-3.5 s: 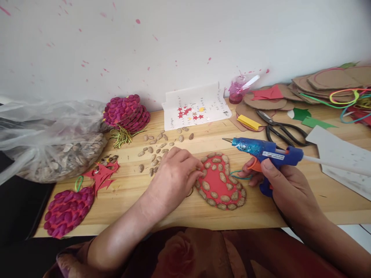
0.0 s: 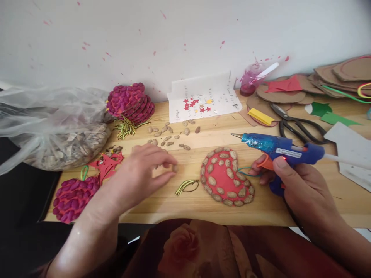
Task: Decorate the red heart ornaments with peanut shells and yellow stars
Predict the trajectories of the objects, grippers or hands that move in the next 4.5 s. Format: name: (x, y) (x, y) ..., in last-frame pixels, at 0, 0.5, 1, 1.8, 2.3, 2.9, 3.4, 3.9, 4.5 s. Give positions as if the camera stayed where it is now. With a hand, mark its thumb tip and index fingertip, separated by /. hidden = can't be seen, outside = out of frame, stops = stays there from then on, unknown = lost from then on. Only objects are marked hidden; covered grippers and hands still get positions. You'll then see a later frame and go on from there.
peanut shell: (174, 168) hidden hidden (222, 171) stops
left hand: (174, 170)/(175, 167) (224, 175)/(221, 178) (220, 172)/(216, 174) (223, 171)/(217, 174) (204, 158)/(204, 159) (158, 141)/(160, 142) (174, 129)/(179, 129) (177, 131)/(189, 129) (183, 132)/(184, 132)

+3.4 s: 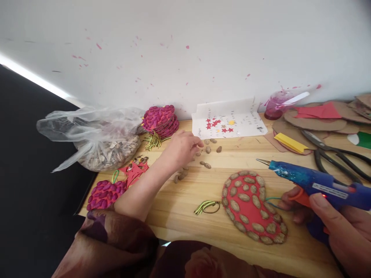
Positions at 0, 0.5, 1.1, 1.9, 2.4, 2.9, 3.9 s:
peanut shell: hidden hidden (208, 148) (252, 211) (251, 210) (250, 209) (248, 209)
left hand: (197, 147)/(201, 148) (200, 149)/(211, 148) (205, 150)/(206, 151) (249, 210)/(243, 214) (246, 210)/(243, 212) (242, 209)/(241, 213) (210, 184)/(203, 190)

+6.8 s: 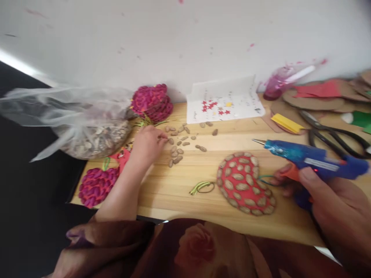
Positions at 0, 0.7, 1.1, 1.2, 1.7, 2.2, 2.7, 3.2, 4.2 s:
peanut shell: (166, 138) hidden hidden hidden (241, 196) (241, 196) (241, 196) hidden hidden
left hand: (165, 139)/(166, 139) (248, 196)/(248, 198) (253, 198)/(250, 198) (252, 197)/(249, 199) (244, 185)/(244, 183) (214, 175)/(214, 178) (232, 183)/(235, 183) (241, 190)/(240, 190) (236, 186)/(239, 183)

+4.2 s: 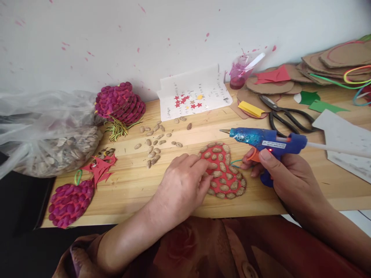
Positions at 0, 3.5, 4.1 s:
left hand: (208, 175)/(211, 172) (157, 148)/(160, 149) (182, 161)/(183, 162)

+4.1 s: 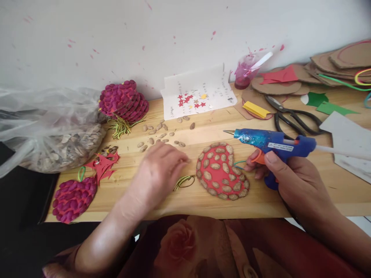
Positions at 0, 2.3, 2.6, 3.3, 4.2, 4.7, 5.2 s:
blue hot glue gun: (273, 143) (272, 143) (272, 143) (273, 145) (275, 147) (277, 147) (281, 140)
right hand: (264, 152)/(254, 163) (263, 152)/(256, 164) (263, 152)/(253, 161) (264, 153)/(252, 161) (268, 155)/(253, 165) (272, 154)/(256, 166) (282, 147)/(260, 155)

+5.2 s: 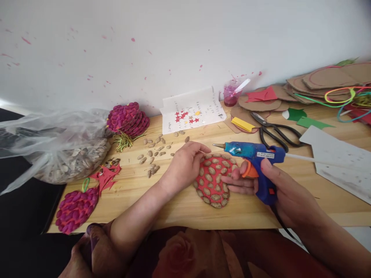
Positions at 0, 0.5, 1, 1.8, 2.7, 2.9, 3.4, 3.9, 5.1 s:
blue hot glue gun: (257, 153) (263, 165) (258, 162) (266, 159) (268, 156) (258, 160) (255, 161) stops
red heart ornament with unpainted peanut shells: (213, 179) (212, 180) (209, 170) stops
left hand: (200, 154)/(209, 154) (195, 158)/(204, 154) (200, 151)/(207, 149) (217, 161)/(215, 164) (207, 149)/(204, 150) (202, 146)/(201, 148) (201, 147)/(201, 149) (202, 148)/(201, 150) (202, 150)/(201, 152)
right hand: (258, 158)/(242, 166) (265, 174)/(255, 180) (262, 165)/(243, 180) (264, 166)/(255, 179) (264, 169)/(247, 177) (252, 173)/(240, 181) (248, 174)/(245, 195) (247, 173)/(244, 193) (247, 174)/(245, 190)

